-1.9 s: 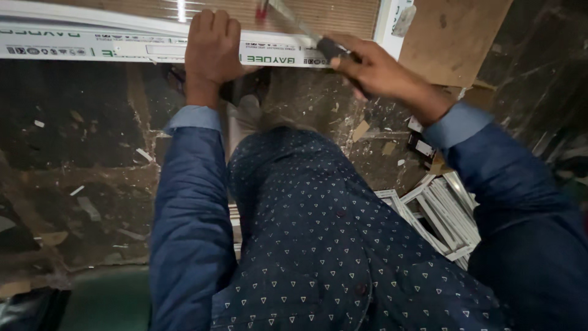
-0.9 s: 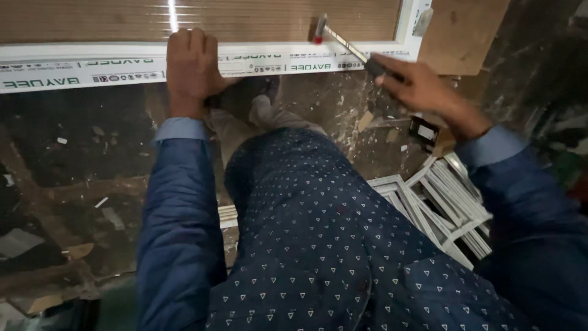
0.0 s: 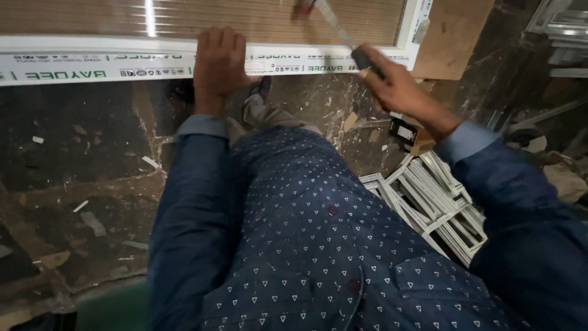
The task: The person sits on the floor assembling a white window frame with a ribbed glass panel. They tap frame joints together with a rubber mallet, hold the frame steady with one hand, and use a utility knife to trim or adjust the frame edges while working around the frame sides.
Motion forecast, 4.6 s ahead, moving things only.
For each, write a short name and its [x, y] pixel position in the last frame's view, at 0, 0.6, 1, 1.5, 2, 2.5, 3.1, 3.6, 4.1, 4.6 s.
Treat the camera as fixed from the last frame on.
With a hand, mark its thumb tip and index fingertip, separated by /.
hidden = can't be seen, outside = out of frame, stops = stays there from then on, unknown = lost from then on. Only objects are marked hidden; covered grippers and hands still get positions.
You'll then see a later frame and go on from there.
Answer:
small mallet with red tip and black grip: [347, 41] [308, 47] [301, 33] [282, 31] [276, 24] [253, 25] [225, 17] [209, 9] [215, 12] [192, 76]
white window frame with ribbed panel: [230, 28] [222, 21] [219, 18] [229, 15] [229, 11] [235, 6] outside outside outside outside
left hand: [259, 72]/[236, 46] [262, 63]/[239, 43] [239, 67]/[200, 39] [248, 63]/[210, 34] [216, 61]/[174, 34] [197, 62]/[153, 24] [190, 59]/[133, 29] [143, 58]/[86, 27] [156, 56]/[93, 18] [127, 37]/[98, 19]
right hand: [361, 80]/[359, 51] [330, 73]/[322, 45] [320, 70]/[313, 38] [305, 67]/[297, 35] [293, 66]/[287, 34] [275, 57]/[266, 23] [249, 56]/[237, 22] [232, 53]/[218, 20] [234, 44]/[225, 8] [226, 81]/[208, 60]

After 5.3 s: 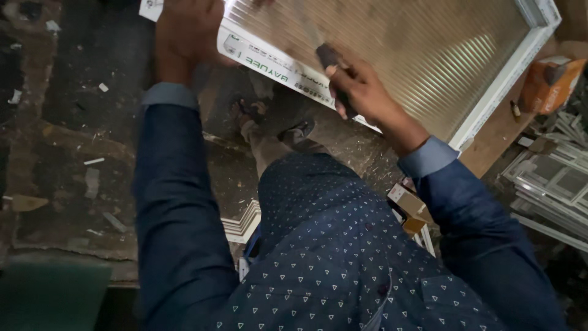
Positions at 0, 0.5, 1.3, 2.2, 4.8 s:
small mallet with red tip and black grip: [320, 46] [286, 35] [248, 25] [274, 30] [253, 60]
white window frame with ribbed panel: [386, 46] [397, 22] [395, 10] [392, 15] [394, 34]
left hand: [239, 56]/[214, 7] [285, 68]/[272, 33] [285, 62]/[282, 37] [292, 76]/[280, 36] [226, 56]/[216, 24]
right hand: [327, 72]/[324, 44] [310, 55]/[305, 24] [293, 61]/[287, 17] [306, 41]/[301, 9] [301, 87]/[294, 55]

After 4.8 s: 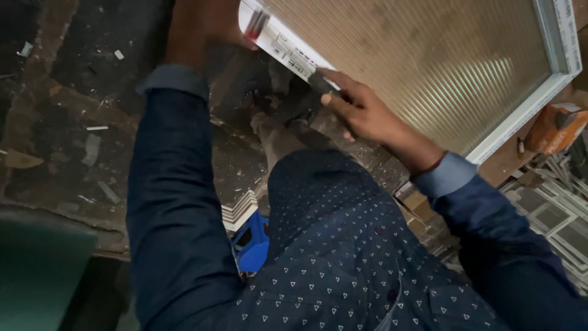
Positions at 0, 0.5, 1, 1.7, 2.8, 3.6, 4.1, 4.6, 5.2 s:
small mallet with red tip and black grip: [303, 70] [313, 50] [356, 44] [384, 79] [419, 87] [419, 87] [419, 87] [412, 88] [361, 58]
chisel with yellow and black handle: hidden hidden hidden outside outside outside [365, 86] [322, 81] [289, 72]
white window frame with ribbed panel: [423, 55] hidden hidden [411, 37] stops
right hand: [327, 93]/[325, 60] [322, 71]/[322, 34] [335, 70]/[340, 42] [355, 89]/[363, 76] outside outside [386, 74]/[372, 73] [407, 104]/[414, 93] [364, 88]/[358, 67]

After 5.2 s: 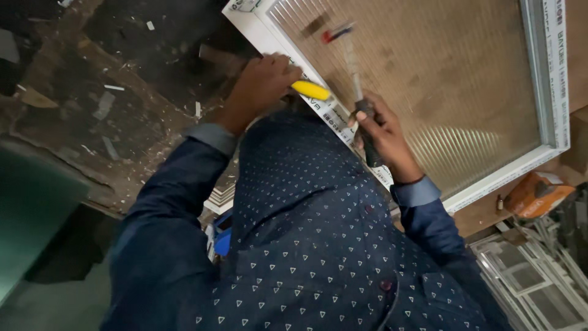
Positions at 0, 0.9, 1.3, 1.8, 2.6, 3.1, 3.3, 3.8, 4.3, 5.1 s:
small mallet with red tip and black grip: [356, 92] [405, 107] [402, 109] [393, 113] [405, 110] [414, 88] [412, 87] [400, 93] [398, 102] [395, 106]
chisel with yellow and black handle: [294, 85] [345, 25] [341, 36] [335, 29] [332, 43] [233, 3] [251, 5] [222, 12] [208, 4] [218, 4]
left hand: [290, 89]/[300, 73] [329, 22]/[351, 3] [330, 31]/[336, 17] [327, 40]/[338, 12] [335, 58]/[336, 31] [257, 10]/[257, 3] [268, 13]/outside [237, 10]/outside [222, 3]/outside [229, 1]/outside
right hand: [363, 114]/[363, 94] [391, 122]/[389, 115] [383, 123]/[382, 117] [374, 130]/[374, 123] [388, 135]/[389, 127] [392, 112]/[397, 100] [387, 107]/[396, 91] [371, 107]/[378, 93] [367, 111]/[372, 100] [366, 113]/[372, 99]

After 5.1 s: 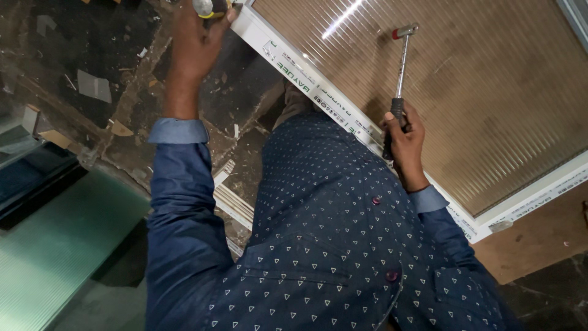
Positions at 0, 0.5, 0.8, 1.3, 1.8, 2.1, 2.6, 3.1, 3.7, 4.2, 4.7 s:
small mallet with red tip and black grip: [401, 88] [351, 74] [299, 40] [287, 35] [318, 31] [319, 15] [388, 30] [376, 74] [367, 76] [349, 66] [315, 53]
chisel with yellow and black handle: [211, 7] [213, 4] outside outside outside outside [174, 5] [219, 12] [220, 6] [221, 5] outside
left hand: [233, 14]/[219, 0] [232, 13]/outside [241, 2]/outside [242, 1]/outside outside outside [202, 3]/outside [237, 12]/outside [239, 5]/outside [239, 5]/outside [242, 0]/outside
right hand: [388, 115]/[395, 101] [357, 108]/[366, 81] [325, 88]/[327, 47] [324, 84]/[324, 49] [321, 73]/[326, 35] [327, 64]/[336, 24] [387, 76]/[392, 54] [379, 110]/[382, 97] [373, 108]/[378, 91] [361, 100]/[367, 79] [341, 93]/[344, 62]

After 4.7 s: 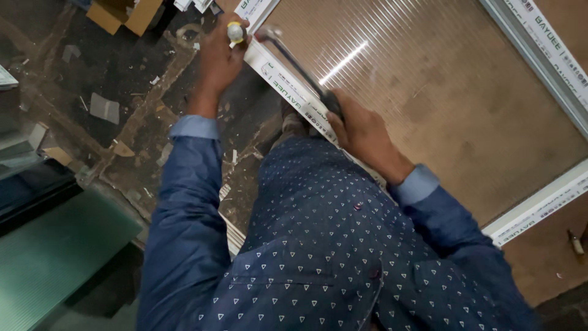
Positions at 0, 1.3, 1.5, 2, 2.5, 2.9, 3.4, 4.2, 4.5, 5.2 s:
small mallet with red tip and black grip: [308, 78] [380, 70] [385, 108] [381, 154] [397, 165] [408, 182] [415, 191] [412, 190] [407, 184] [381, 123]
chisel with yellow and black handle: [236, 34] [194, 55] [218, 45] [249, 43] [293, 70] [356, 111] [311, 118] [307, 118] [301, 112] hidden
left hand: [248, 35]/[240, 20] [204, 48]/[194, 38] [222, 55]/[212, 36] [258, 55]/[243, 40] [294, 88]/[294, 72] [364, 121]/[381, 99] [339, 121]/[319, 121] [335, 125]/[313, 123] [329, 116]/[307, 115] [240, 49]/[231, 55]
right hand: [331, 114]/[334, 88] [374, 109]/[380, 91] [380, 133]/[383, 124] [375, 177]/[381, 170] [386, 187]/[393, 183] [397, 202]/[405, 199] [404, 214]/[413, 211] [404, 213]/[415, 207] [399, 206]/[410, 201] [372, 153]/[380, 142]

